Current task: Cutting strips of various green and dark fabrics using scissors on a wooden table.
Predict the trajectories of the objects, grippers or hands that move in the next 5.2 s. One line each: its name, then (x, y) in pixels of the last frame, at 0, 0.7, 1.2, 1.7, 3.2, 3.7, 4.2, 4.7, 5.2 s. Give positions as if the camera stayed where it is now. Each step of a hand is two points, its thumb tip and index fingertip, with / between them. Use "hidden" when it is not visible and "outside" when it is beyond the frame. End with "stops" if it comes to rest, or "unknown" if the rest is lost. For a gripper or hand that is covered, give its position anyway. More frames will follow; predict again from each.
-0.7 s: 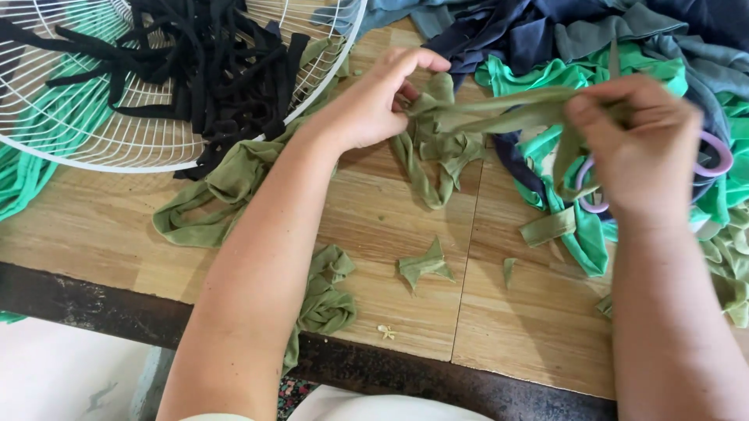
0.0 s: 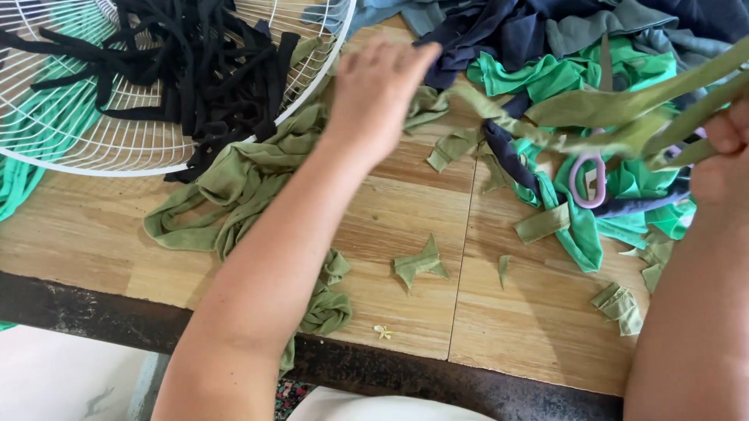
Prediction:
long olive fabric strip with rounded end: (609, 119) (590, 142) (532, 128) (559, 122) (580, 123) (568, 150) (613, 136) (469, 235) (470, 234)
olive fabric strip: (426, 108) (426, 108) (426, 108) (426, 108) (468, 90) (489, 112) (479, 103) (484, 119) (495, 117)
left hand: (394, 86)/(432, 40) (453, 74)/(458, 76) (483, 132)/(492, 118) (486, 119)/(490, 118) (521, 171)/(507, 142) (491, 108)/(493, 111) (445, 54)/(442, 80) (504, 141)/(510, 92) (502, 114)/(491, 79)
right hand: outside (736, 76)/(730, 74) (568, 139)/(574, 135) (533, 131)/(531, 122) (560, 106)/(520, 104) (537, 133)/(557, 83) (604, 109)/(611, 95) (523, 129)/(516, 95) (532, 120)/(547, 116)

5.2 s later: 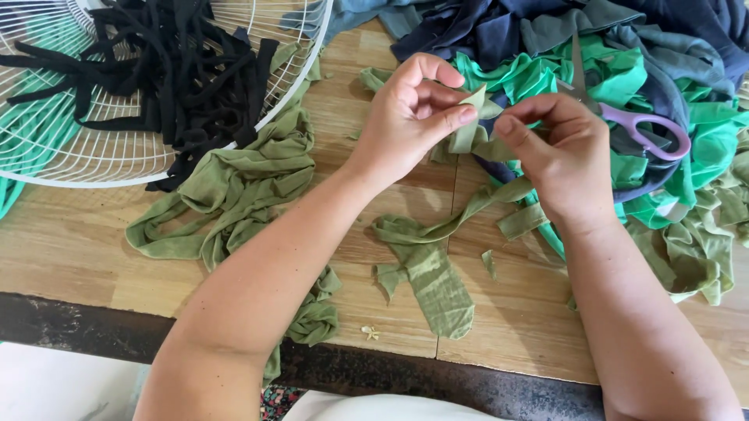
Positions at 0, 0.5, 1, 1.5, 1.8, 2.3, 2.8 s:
purple-handled scissors: (602, 111) (602, 111) (602, 111) (602, 111) (593, 121) (709, 101) (542, 131)
long olive fabric strip with rounded end: (439, 234) (437, 233) (438, 232) (486, 221) (460, 223) stops
olive fabric strip: (462, 119) (467, 116) (474, 131) (474, 121) (466, 121) (465, 127) (460, 118)
left hand: (475, 115)/(463, 81) (499, 147)/(490, 66) (484, 127)/(489, 110) (485, 129)/(483, 117) (477, 135)/(471, 128) (471, 124)/(467, 121) (468, 103)/(468, 90)
right hand: (505, 120)/(519, 116) (501, 133)/(499, 122) (496, 120)/(499, 119) (639, 153)/(636, 131) (618, 145)/(631, 132) (702, 128)/(665, 122) (509, 197)/(539, 159)

